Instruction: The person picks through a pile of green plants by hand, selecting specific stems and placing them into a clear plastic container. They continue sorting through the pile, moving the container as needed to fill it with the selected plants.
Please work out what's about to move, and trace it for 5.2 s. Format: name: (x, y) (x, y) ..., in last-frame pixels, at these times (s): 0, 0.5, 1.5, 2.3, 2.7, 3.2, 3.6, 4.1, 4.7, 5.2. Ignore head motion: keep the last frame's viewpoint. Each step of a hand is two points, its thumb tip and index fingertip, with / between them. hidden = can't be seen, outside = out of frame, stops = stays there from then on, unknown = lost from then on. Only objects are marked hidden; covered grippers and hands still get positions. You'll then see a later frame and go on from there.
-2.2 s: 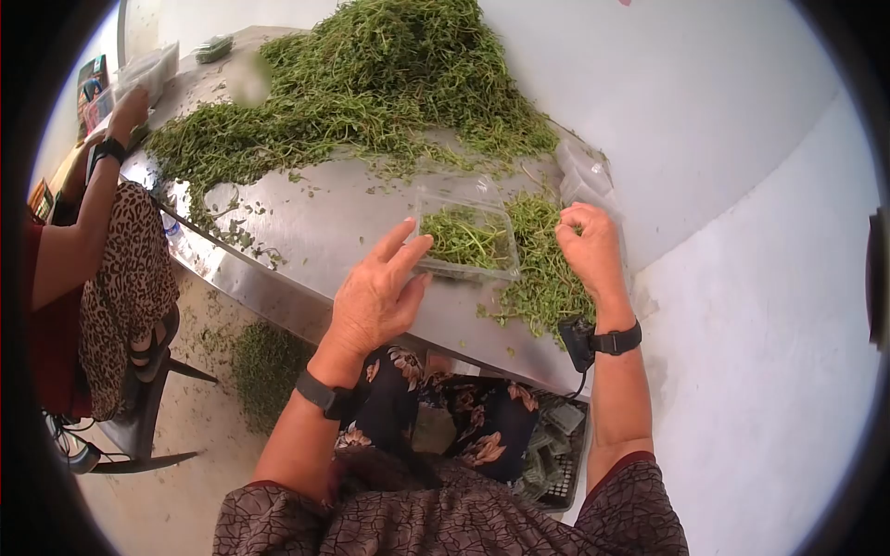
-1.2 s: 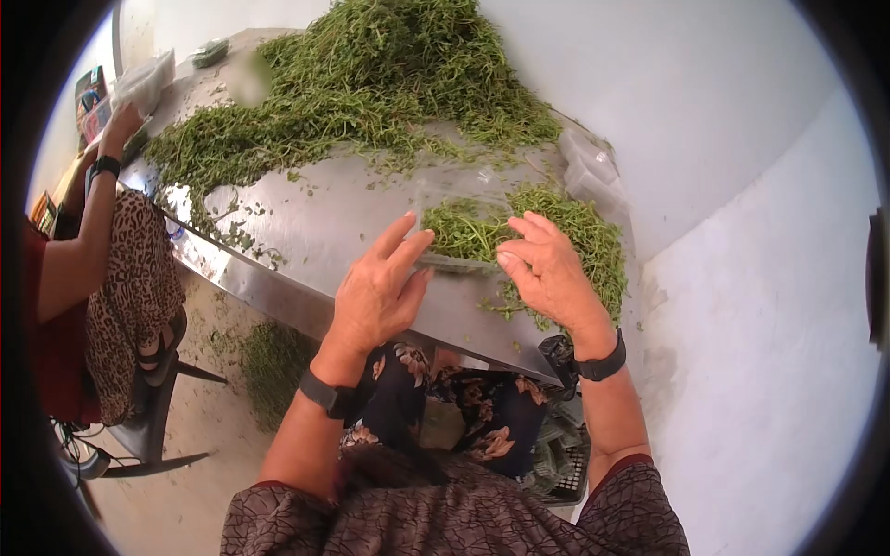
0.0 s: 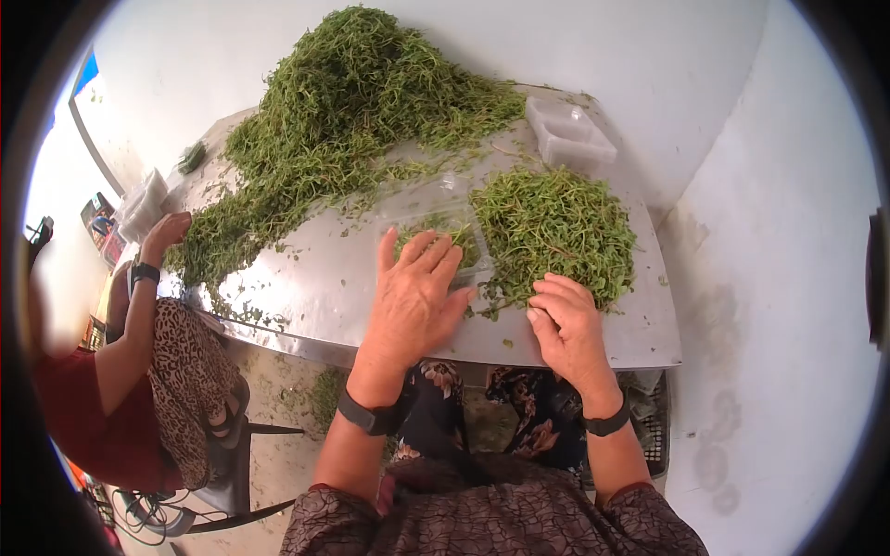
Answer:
clear plastic clamshell container: (438, 242) (416, 255) stops
left hand: (463, 291)/(457, 254) (446, 307)/(429, 296) (461, 288)/(432, 252) (390, 299)/(367, 254) (389, 298)/(358, 257) (386, 300)/(358, 261) (386, 301)/(359, 260) (389, 303)/(359, 261) (390, 301)/(360, 264) (391, 302)/(366, 267)
right hand: (533, 313)/(536, 302) (532, 316)/(536, 303) (537, 315)/(537, 301) (571, 260)/(567, 251) (562, 254)/(564, 249) (570, 238)/(570, 239) (530, 210)/(528, 206) (440, 221)/(437, 215) (440, 254)/(432, 244) (437, 252)/(430, 237)

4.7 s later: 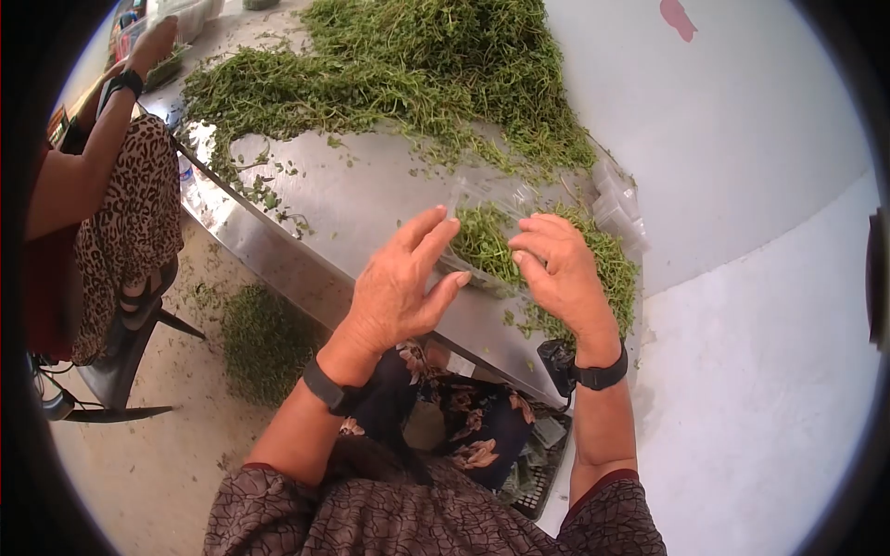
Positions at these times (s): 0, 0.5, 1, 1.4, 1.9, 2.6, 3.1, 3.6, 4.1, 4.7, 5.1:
left hand: (457, 276)/(452, 222) (457, 277)/(456, 229) (453, 278)/(456, 232) (452, 277)/(457, 232) (451, 277)/(459, 232) (443, 272)/(454, 233) (441, 264)/(452, 229) (443, 267)/(452, 230) (446, 270)/(453, 234) stops
right hand: (522, 257)/(517, 244) (521, 254)/(519, 236) (512, 254)/(512, 243) (509, 249)/(512, 245) (494, 256)/(496, 253) (591, 300)/(592, 290) (604, 323)/(602, 322) (627, 312)/(625, 311) (581, 256)/(579, 250) (547, 259)/(543, 253) (545, 272)/(542, 266)

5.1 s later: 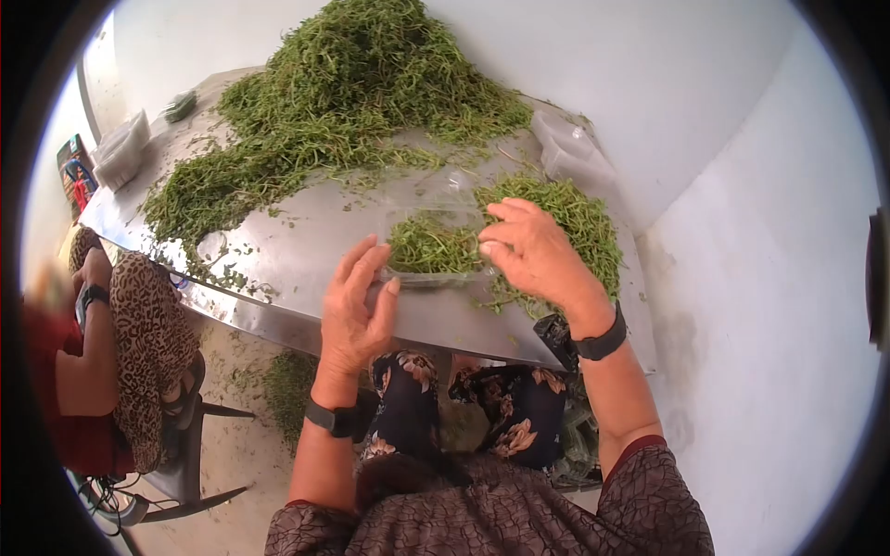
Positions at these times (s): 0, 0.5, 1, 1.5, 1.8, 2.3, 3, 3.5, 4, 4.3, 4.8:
right hand: (487, 246)/(485, 242) (570, 269)/(573, 263) (575, 264)/(579, 265) (573, 262)/(574, 259) (583, 253)/(581, 253) (533, 213)/(534, 203) (483, 223)/(482, 213) (473, 235)/(469, 230) (545, 257)/(543, 242) (581, 286)/(579, 274) (582, 307)/(581, 297)

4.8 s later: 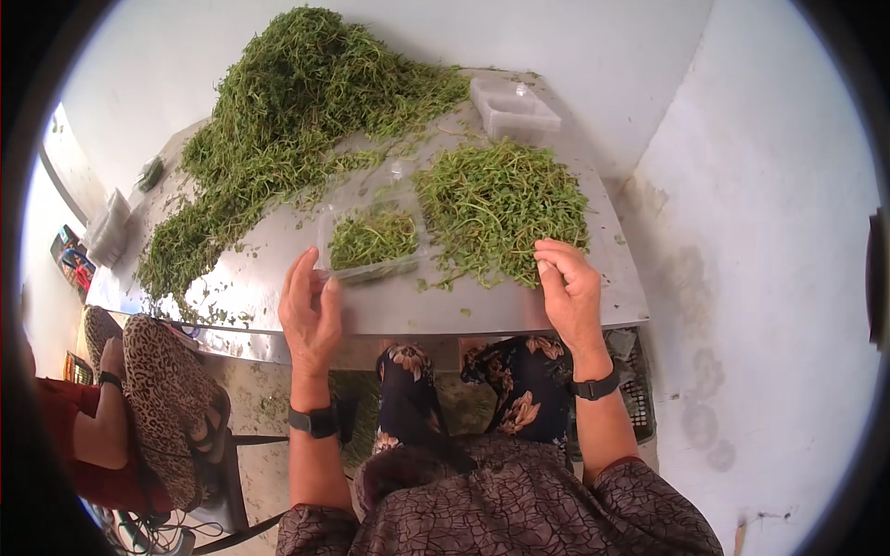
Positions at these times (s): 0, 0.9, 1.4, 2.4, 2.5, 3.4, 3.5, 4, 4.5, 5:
clear plastic clamshell container: (373, 238) (368, 235) (385, 222) stops
left hand: (328, 279)/(312, 248) (316, 279)/(313, 250) (315, 290)/(321, 255) (357, 437)/(359, 405) (359, 448)/(360, 419) (431, 232)/(452, 204) (449, 225)/(468, 199) (481, 224)/(503, 193) (473, 233)/(482, 227) (394, 177)/(398, 176)

